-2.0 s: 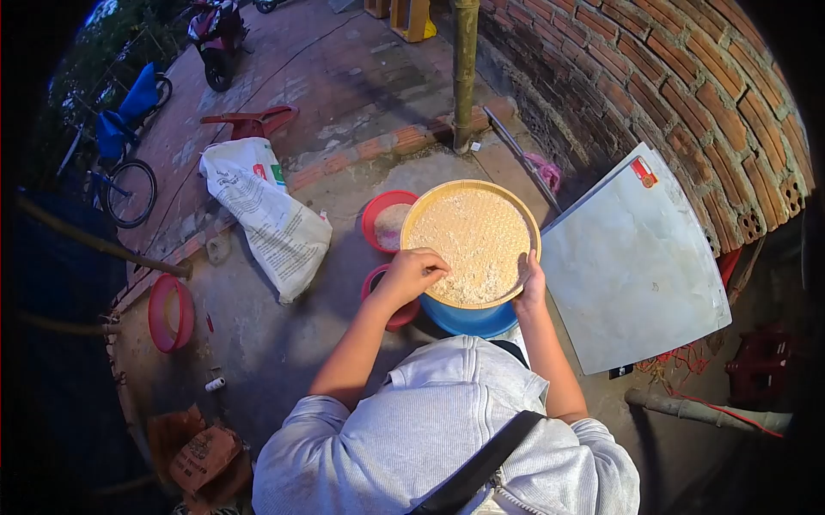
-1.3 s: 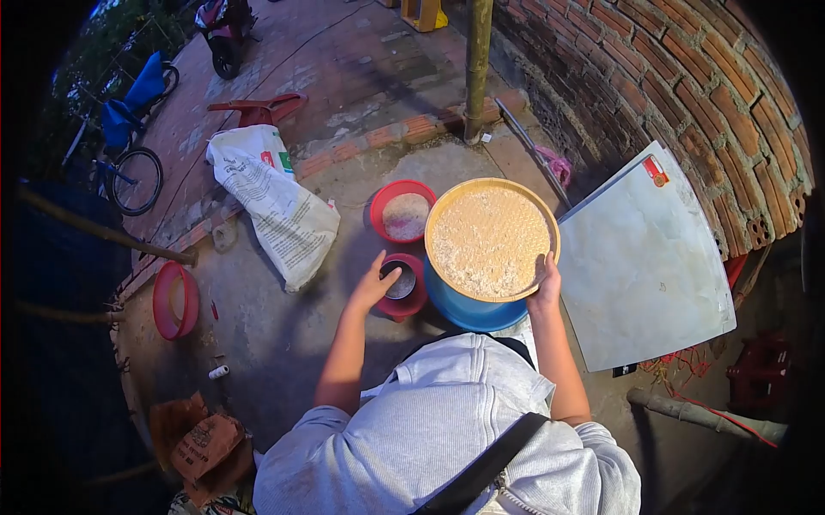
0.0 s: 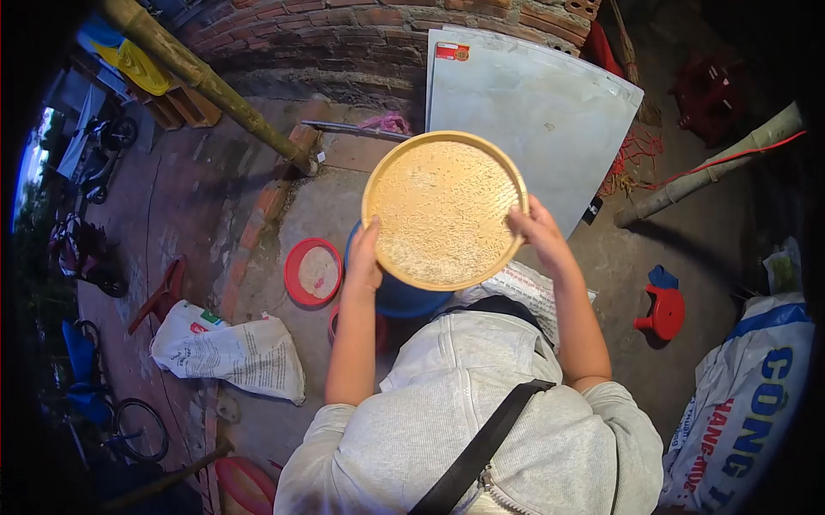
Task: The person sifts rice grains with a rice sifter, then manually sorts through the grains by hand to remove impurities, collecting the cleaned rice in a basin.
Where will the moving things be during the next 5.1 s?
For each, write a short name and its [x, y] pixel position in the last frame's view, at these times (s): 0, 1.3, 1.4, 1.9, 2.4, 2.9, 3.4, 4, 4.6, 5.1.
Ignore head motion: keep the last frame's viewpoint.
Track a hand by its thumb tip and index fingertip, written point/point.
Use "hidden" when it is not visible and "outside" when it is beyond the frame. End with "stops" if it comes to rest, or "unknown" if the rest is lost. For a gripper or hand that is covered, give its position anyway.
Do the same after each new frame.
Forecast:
round woven rice sifter: [445, 210] [461, 204] [455, 204] [465, 201] [480, 197] [473, 204] [460, 206] [448, 206] [391, 221] [356, 250]
left hand: [380, 218]/[391, 212] [390, 219]/[396, 212] [381, 215]/[387, 207] [391, 205]/[398, 203] [407, 208]/[411, 200] [410, 221]/[411, 215] [391, 229]/[389, 220] [389, 230]/[392, 218] [401, 258]/[393, 229] [352, 288]/[351, 283]
right hand: [513, 208]/[510, 204] [543, 190]/[541, 186] [531, 199]/[531, 192] [539, 194]/[538, 189] [554, 183]/[553, 182] [553, 178]/[550, 172] [537, 184]/[534, 169] [522, 183]/[511, 174] [459, 186]/[446, 182] [405, 210]/[397, 207]

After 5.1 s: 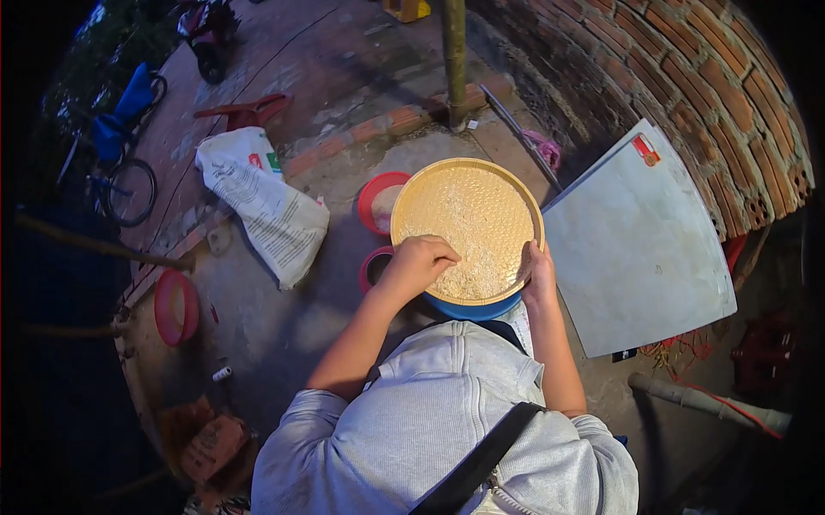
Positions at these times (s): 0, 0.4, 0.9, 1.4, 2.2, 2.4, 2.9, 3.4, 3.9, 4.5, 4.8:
round woven rice sifter: [468, 232] [496, 228] [494, 237] [431, 226] [361, 231] [344, 243] [279, 301] [349, 271] [418, 267] [445, 282] [460, 292]
left hand: [452, 263]/[454, 258] [377, 250]/[375, 241] [413, 231]/[423, 224] [374, 222]/[380, 213] [315, 259]/[317, 249] [304, 275]/[305, 267] [257, 338]/[257, 332] [307, 298]/[309, 293] [369, 255]/[375, 249] [401, 275]/[404, 270] [421, 281]/[425, 277]
right hand: [533, 240]/[527, 231] [551, 244]/[550, 234] [554, 252]/[550, 244] [485, 238]/[486, 225] [372, 280]/[360, 273] [357, 276]/[347, 272] [367, 260]/[359, 255] [405, 247]/[401, 253] [469, 270]/[470, 262] [490, 280]/[488, 274] [501, 293]/[496, 291]

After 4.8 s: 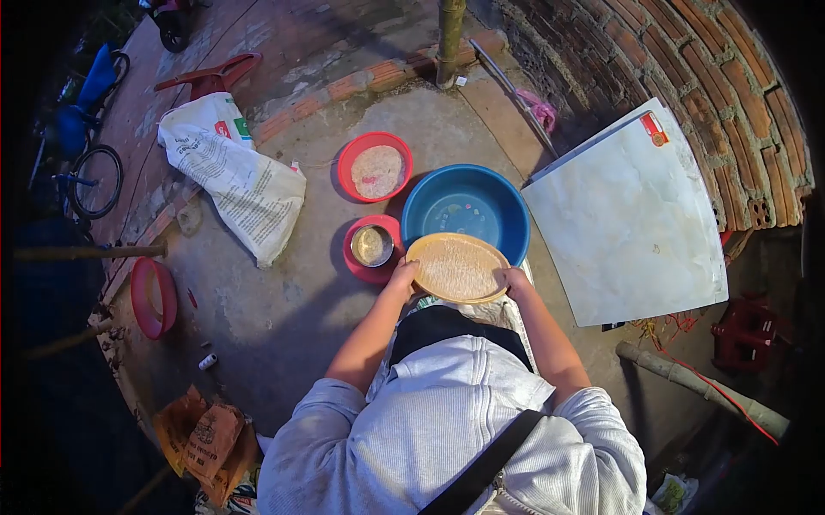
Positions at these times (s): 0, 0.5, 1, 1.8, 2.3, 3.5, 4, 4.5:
round woven rice sifter: [458, 268] [468, 275] [462, 267] [441, 244] [399, 258] [447, 245] [484, 233] [479, 241]
large blue plastic basin: [465, 216] [465, 216] [465, 216] [471, 225] [464, 228] [468, 166] stops
left hand: [416, 258]/[420, 253] [423, 261]/[432, 267] [453, 238]/[434, 228] [410, 241]/[410, 231] [369, 282]/[371, 277] [412, 264]/[414, 259] [352, 208]/[357, 209] [375, 189]/[376, 195]
right hand: [500, 267]/[494, 265] [509, 268]/[499, 269] [478, 294]/[473, 294] [486, 279]/[475, 284] [477, 279]/[473, 290] [478, 260]/[472, 259] [500, 255]/[502, 251] [495, 266]/[495, 263]

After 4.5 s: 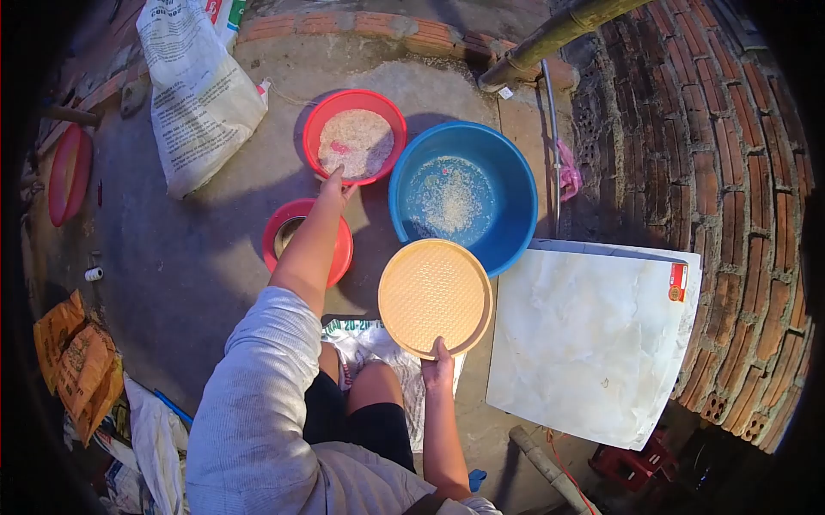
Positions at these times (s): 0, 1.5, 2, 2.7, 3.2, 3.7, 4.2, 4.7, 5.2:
round woven rice sifter: [434, 299] [455, 339] [452, 343] [492, 297] [459, 275] [456, 290] [457, 321] [533, 406] [523, 400]
red plastic rice basin: [355, 138] [544, 309] [574, 324] [198, 190] [198, 240] [219, 253] [214, 274] stops
left hand: [340, 165]/[338, 171] [295, 362]/[297, 333] [259, 367]/[265, 342] [206, 274]/[215, 265] [218, 275]/[220, 273] [236, 272]/[244, 271] [240, 281]/[282, 251] [445, 377]/[457, 336] [448, 376]/[462, 339]
right hand: [441, 339]/[441, 331] [540, 367]/[517, 337] [546, 365]/[524, 352] [560, 346]/[543, 333] [520, 334]/[512, 316] [507, 354]/[494, 331] [539, 379]/[535, 354] [606, 422]/[601, 401] [596, 409]/[589, 393]

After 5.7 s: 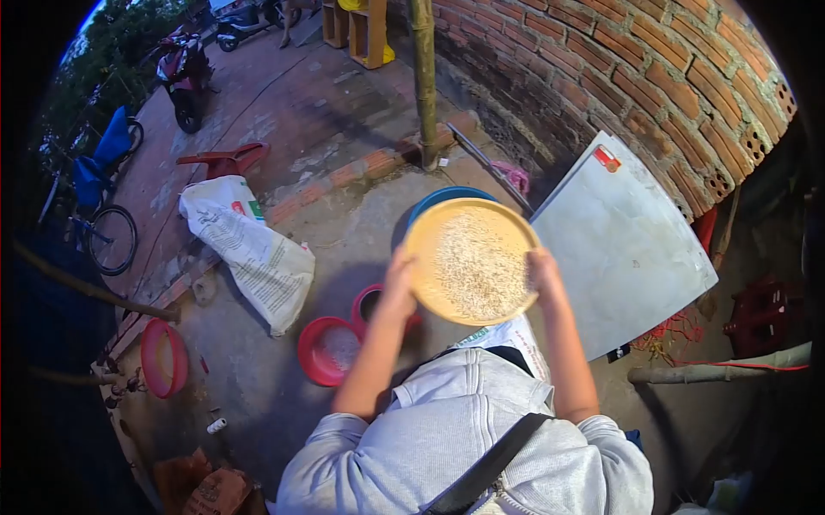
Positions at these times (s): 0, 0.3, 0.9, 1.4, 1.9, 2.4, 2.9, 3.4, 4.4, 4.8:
round woven rice sifter: [472, 261] [478, 266] [456, 262] [467, 261] [470, 269] [477, 271] [477, 258] [488, 259] [475, 249] [491, 254]
left hand: [417, 257]/[418, 243] [425, 266]/[416, 249] [456, 257]/[457, 232] [471, 299]/[476, 290] [394, 272]/[395, 267] [382, 284]/[372, 276] [415, 245]/[423, 243] [429, 251]/[435, 248] [415, 246]/[423, 243] [431, 246]/[440, 243]
right hand: [530, 250]/[523, 250] [528, 249]/[522, 246] [512, 251]/[506, 248] [524, 257]/[519, 251] [521, 263]/[517, 258] [529, 269]/[523, 265] [536, 253]/[534, 245] [497, 267]/[491, 246] [520, 273]/[510, 262] [498, 275]/[484, 262]

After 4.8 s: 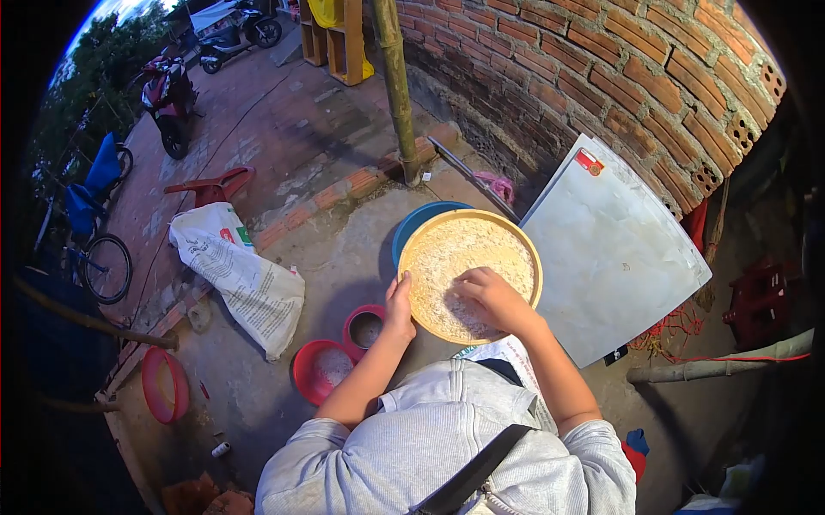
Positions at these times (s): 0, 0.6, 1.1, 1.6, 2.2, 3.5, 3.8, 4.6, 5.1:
round woven rice sifter: [469, 276] [485, 273] [514, 306] [533, 305] [537, 297] [511, 293] [509, 292] [463, 277] [434, 266]
small red plastic stool: [366, 331] [366, 331] [374, 336] [379, 308] stops
small metal bowl: [366, 330] [366, 330] [367, 332] [377, 301] [377, 301] [377, 301] [377, 301] [377, 301] hidden
left hand: [408, 272]/[417, 267] [395, 287]/[415, 284] [367, 362]/[366, 365] [394, 339]/[387, 336] [527, 266]/[527, 261] [502, 299]/[506, 293] [415, 271]/[415, 267] [402, 262]/[408, 258] [372, 268]/[379, 261]
right hand: [475, 298]/[459, 286] [539, 271]/[533, 268] [547, 301]/[539, 302] [570, 305]/[562, 304] [584, 305]/[574, 303] [574, 295]/[560, 289] [569, 291]/[557, 287] [529, 260]/[518, 257] [484, 278]/[476, 265]

